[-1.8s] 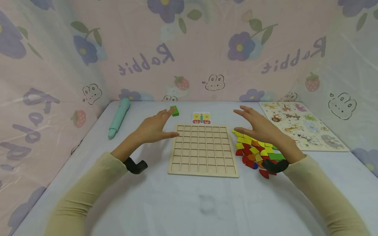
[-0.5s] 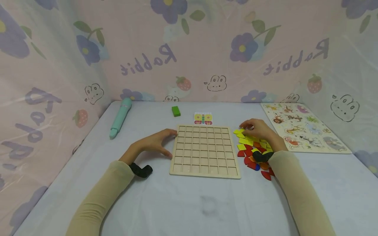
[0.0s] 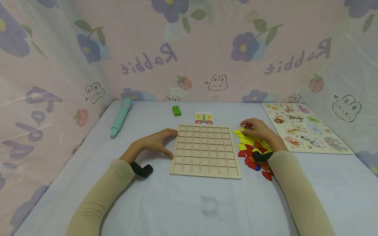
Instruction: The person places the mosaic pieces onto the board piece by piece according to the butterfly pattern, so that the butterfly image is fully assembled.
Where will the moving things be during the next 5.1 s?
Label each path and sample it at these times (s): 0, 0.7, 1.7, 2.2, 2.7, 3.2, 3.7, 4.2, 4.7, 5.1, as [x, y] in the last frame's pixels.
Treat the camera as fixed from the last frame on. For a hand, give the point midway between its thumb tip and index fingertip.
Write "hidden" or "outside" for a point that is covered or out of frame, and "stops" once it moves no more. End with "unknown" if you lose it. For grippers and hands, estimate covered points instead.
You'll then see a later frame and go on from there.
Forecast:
yellow quarter-circle tile: [243, 129] [243, 128] [187, 131] [182, 133] stops
right hand: [244, 129] [244, 129] [188, 131] [182, 133] [182, 134] [183, 133] [191, 128] [234, 126] [254, 131] [253, 131]

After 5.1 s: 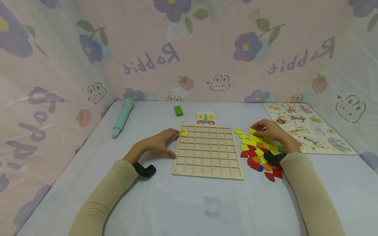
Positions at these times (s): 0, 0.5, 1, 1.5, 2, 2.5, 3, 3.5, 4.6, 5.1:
yellow square tile: [253, 131] [222, 121] [194, 130] [191, 134] stops
yellow quarter-circle tile: [239, 132] [239, 132] [239, 132] [239, 132] [239, 132] [239, 132] [238, 132] [238, 130] [231, 125] [198, 131]
right hand: [255, 131] [223, 122] [195, 130] [191, 134] [192, 134] [223, 124] [241, 132] [241, 130] [232, 126] [200, 131]

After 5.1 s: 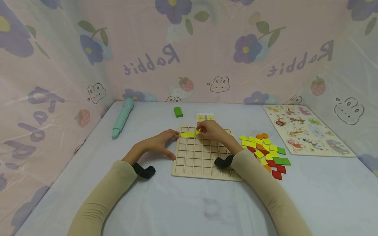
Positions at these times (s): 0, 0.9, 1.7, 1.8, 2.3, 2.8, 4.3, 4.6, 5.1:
orange round tile: [265, 136] [265, 136] [265, 136] [265, 136] [264, 135] [223, 120] [206, 136] stops
right hand: [200, 132] [199, 136] [259, 129] [263, 131] [266, 136] [224, 121] [251, 134] [268, 143] [266, 147]

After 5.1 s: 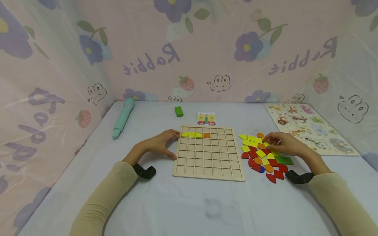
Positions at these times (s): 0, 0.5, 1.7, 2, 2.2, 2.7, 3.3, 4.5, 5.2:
yellow quarter-circle tile: [267, 145] [267, 143] [214, 135] stops
yellow square tile: [267, 139] [267, 139] [267, 139] [267, 139] [267, 139] [267, 139] [267, 136] [224, 135] [222, 136]
right hand: [268, 146] [270, 145] [216, 136] [216, 137] [217, 137] [223, 132] [270, 136] [225, 136] [224, 136]

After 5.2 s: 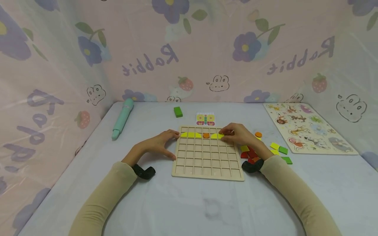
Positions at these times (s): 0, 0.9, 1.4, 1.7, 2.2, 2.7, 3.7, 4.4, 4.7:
yellow quarter-circle tile: [242, 137] [242, 137] [243, 136] [243, 134] [239, 130] [229, 136] stops
right hand: [223, 136] [255, 135] [247, 136] [244, 133] [240, 132] [230, 136] [230, 137] [253, 137] [252, 138]

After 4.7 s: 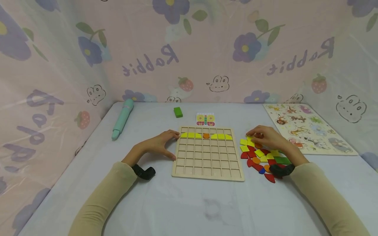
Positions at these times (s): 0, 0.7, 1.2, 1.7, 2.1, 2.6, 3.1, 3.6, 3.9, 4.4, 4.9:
yellow square tile: [250, 138] [243, 129] [192, 130] [183, 140] stops
orange round tile: [258, 135] [258, 135] [258, 135] [258, 135] [258, 135] [258, 135] [258, 135] [258, 135] [258, 135] [219, 124] [191, 137]
right hand: [252, 138] [245, 131] [193, 131] [183, 141] [182, 141] [185, 138] [234, 128] [260, 133] [261, 134] [220, 126] [192, 138]

